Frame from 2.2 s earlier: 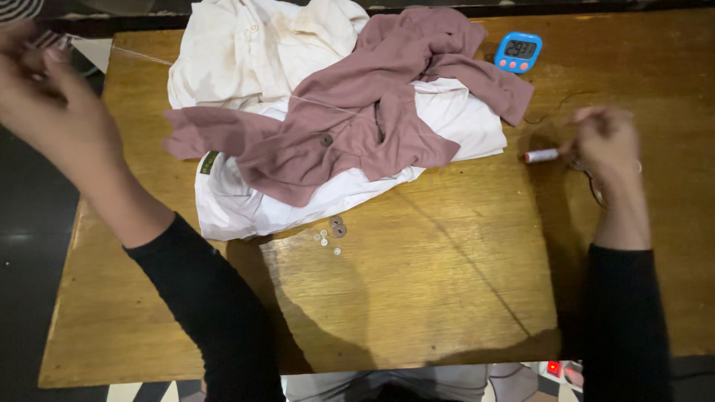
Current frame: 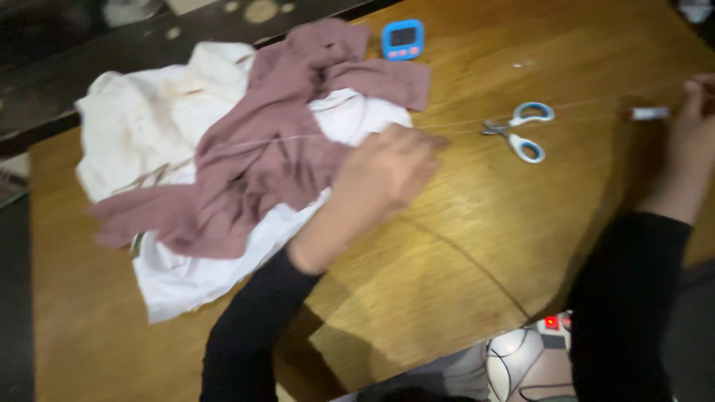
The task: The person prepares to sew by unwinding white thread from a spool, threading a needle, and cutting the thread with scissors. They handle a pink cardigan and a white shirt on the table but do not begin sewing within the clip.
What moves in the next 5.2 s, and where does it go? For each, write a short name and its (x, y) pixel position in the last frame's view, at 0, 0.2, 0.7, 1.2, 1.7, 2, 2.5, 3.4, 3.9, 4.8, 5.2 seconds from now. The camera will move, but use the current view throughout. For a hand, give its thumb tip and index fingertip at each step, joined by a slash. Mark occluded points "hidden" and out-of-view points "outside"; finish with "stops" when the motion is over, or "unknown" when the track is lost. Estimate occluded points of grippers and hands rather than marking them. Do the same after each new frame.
spool of white thread: (649, 113) (649, 113) (649, 113) (649, 113) (675, 110) (691, 108) outside outside outside outside outside
strand of white thread: (480, 124) (557, 104) (592, 92) (611, 91) (609, 109) (611, 108) (623, 115) (629, 121) (619, 120) (621, 119) (630, 110)
left hand: (430, 171)/(437, 149) (526, 160)/(542, 114) (569, 101)/(554, 54) (514, 83)/(508, 54) (543, 107)/(536, 89) (541, 122)/(536, 102) (539, 121)/(527, 115) (535, 120)/(523, 114) (532, 119)/(523, 110) (511, 115)/(510, 113) (510, 92)/(512, 88)
right hand: (688, 87)/(687, 86) (704, 92)/(707, 87) (698, 85)/(702, 80) outside (677, 121)/(695, 94) (684, 114)/(694, 104) outside outside outside outside outside

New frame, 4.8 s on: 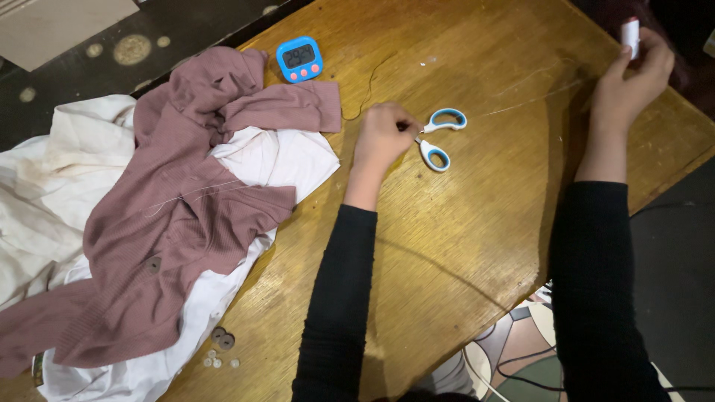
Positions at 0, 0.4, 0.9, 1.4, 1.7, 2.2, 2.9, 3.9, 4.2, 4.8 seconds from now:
spool of white thread: (631, 38) (641, 37) (630, 46) (599, 47) (581, 48) (551, 50) (558, 44) (427, 66) stops
strand of white thread: (514, 107) (518, 99) (482, 75) (457, 79) (453, 77) (413, 58) (383, 48) (212, 87) (186, 105) (240, 86)
small white and blue scissors: (436, 137) (421, 129) stops
left hand: (415, 128)/(413, 125) (406, 108)/(407, 103) (365, 89)/(363, 85) (324, 77)/(321, 82) (319, 73)/(314, 76) (295, 54)/(290, 57) (201, 60)/(202, 61) (96, 99)/(103, 99) (89, 100)/(96, 100) (98, 106)/(100, 103)
right hand: (631, 55)/(637, 39) (632, 54)/(652, 29) (608, 53)/(622, 40) (613, 46)/(612, 52) (585, 53)/(585, 41) (539, 83)/(544, 56) (552, 63)/(566, 33) (410, 73)/(414, 51) (300, 152)/(298, 120) (384, 77)/(377, 78)

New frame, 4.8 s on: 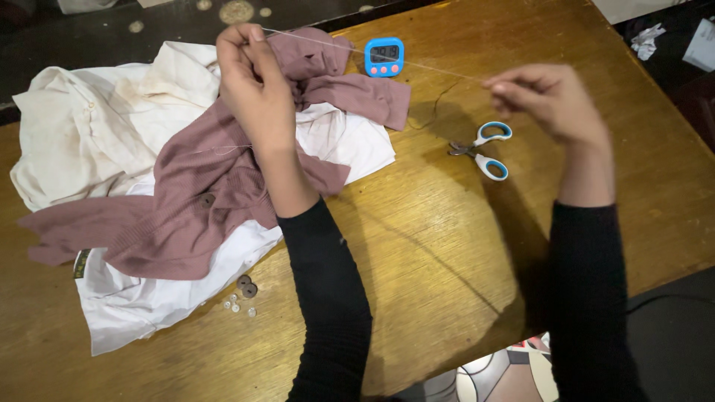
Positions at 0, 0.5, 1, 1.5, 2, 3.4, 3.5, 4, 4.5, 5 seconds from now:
strand of white thread: (374, 55) (442, 73) (344, 92) (332, 86) (348, 83) (412, 64) (417, 65) (434, 73) (409, 91) (359, 95)
left hand: (257, 35)/(259, 34) (316, 56)/(313, 56) (322, 60)/(323, 51) (322, 64)/(323, 52) (320, 66)/(320, 63) (304, 59)/(303, 59) (306, 60)/(304, 59) (294, 58)/(296, 58) (292, 59)/(294, 62) (290, 61)/(291, 62)
right hand: (499, 86)/(490, 85) (574, 73)/(574, 71) (356, 120)/(368, 106) (335, 105)/(339, 92) (374, 87)/(377, 81) (519, 54)/(517, 49) (527, 56)/(524, 45) (572, 71)/(568, 63) (527, 89)/(529, 72) (421, 100)/(424, 97)

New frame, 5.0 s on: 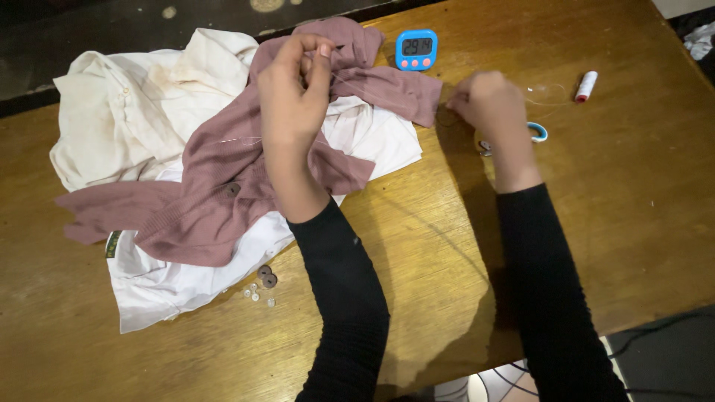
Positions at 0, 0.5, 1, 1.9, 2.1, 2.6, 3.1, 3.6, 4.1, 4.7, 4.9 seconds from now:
spool of white thread: (587, 86) (587, 86) (587, 86) (587, 86) (587, 86) (615, 89) (600, 91) stops
strand of white thread: (391, 86) (422, 66) (477, 74) (442, 92) (443, 97) (444, 107) (451, 122) (337, 87) (361, 98) (367, 101) (369, 101)
left hand: (325, 48)/(326, 49) (331, 52)/(332, 55) (316, 40)/(325, 50) (221, 33)/(219, 15) (214, 34)/(197, 14) (182, 48)/(162, 28) (190, 45)/(180, 27) (235, 36)/(249, 48) (232, 33)/(249, 44) (228, 36)/(243, 32) (225, 36)/(239, 30)
right hand: (453, 94)/(457, 92) (524, 59)/(523, 61) (659, 83)/(657, 81) (617, 86)/(623, 69) (601, 97)/(611, 105) (623, 98)/(636, 103) (616, 85)/(638, 80) (384, 112)/(378, 100) (454, 116)/(450, 112) (468, 114)/(471, 110) (469, 119)/(477, 110)

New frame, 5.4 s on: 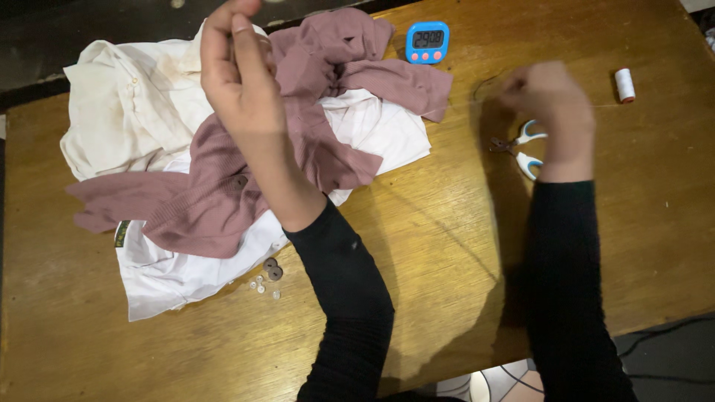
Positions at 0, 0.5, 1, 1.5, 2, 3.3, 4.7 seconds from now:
strand of white thread: (385, 70) (392, 56) (459, 47) (477, 67) (457, 93) (456, 62) (389, 80)
left hand: (240, 20)/(252, 9) (238, 21)/(254, 13) (223, 31)/(233, 16) (212, 32)/(225, 19) (242, 22)/(255, 8) (392, 101)/(405, 100) (280, 72)/(274, 74)
right hand: (506, 96)/(509, 91) (597, 76)/(601, 74) (682, 56)/(685, 47) (700, 56)/(699, 45) unknown

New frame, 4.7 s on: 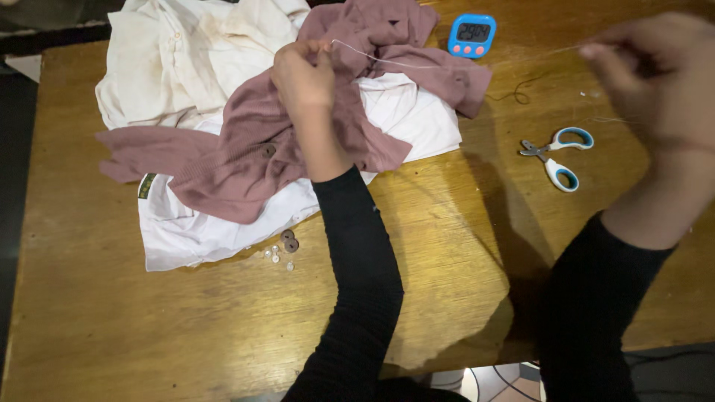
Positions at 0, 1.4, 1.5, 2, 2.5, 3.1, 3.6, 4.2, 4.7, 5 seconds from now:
spool of white thread: (675, 102) (675, 102) (675, 102) (675, 102) (675, 102) (667, 133) (664, 188) (665, 232) (671, 221) (689, 152)
strand of white thread: (436, 67) (404, 106) (413, 97) (466, 108) (411, 71) (470, 45) (458, 82) (358, 82) (376, 94) (401, 84)
left hand: (323, 46)/(317, 48) (390, 35)/(408, 113) (393, 43)/(410, 111) (399, 74)/(396, 94) (371, 40)/(375, 57) (239, 6)/(266, 29) (204, 21)/(229, 25) (252, 38)/(258, 40) (482, 24)/(479, 14) (554, 117)/(547, 103)
right hand: (586, 57)/(598, 51) (408, 106)/(408, 102) (417, 97)/(418, 94) (630, 78)/(705, 45) (455, 114)/(448, 114) (685, 76)/(686, 78) outside/(712, 96) (704, 137)/outside (680, 207)/(703, 202) (687, 153)/(700, 146)

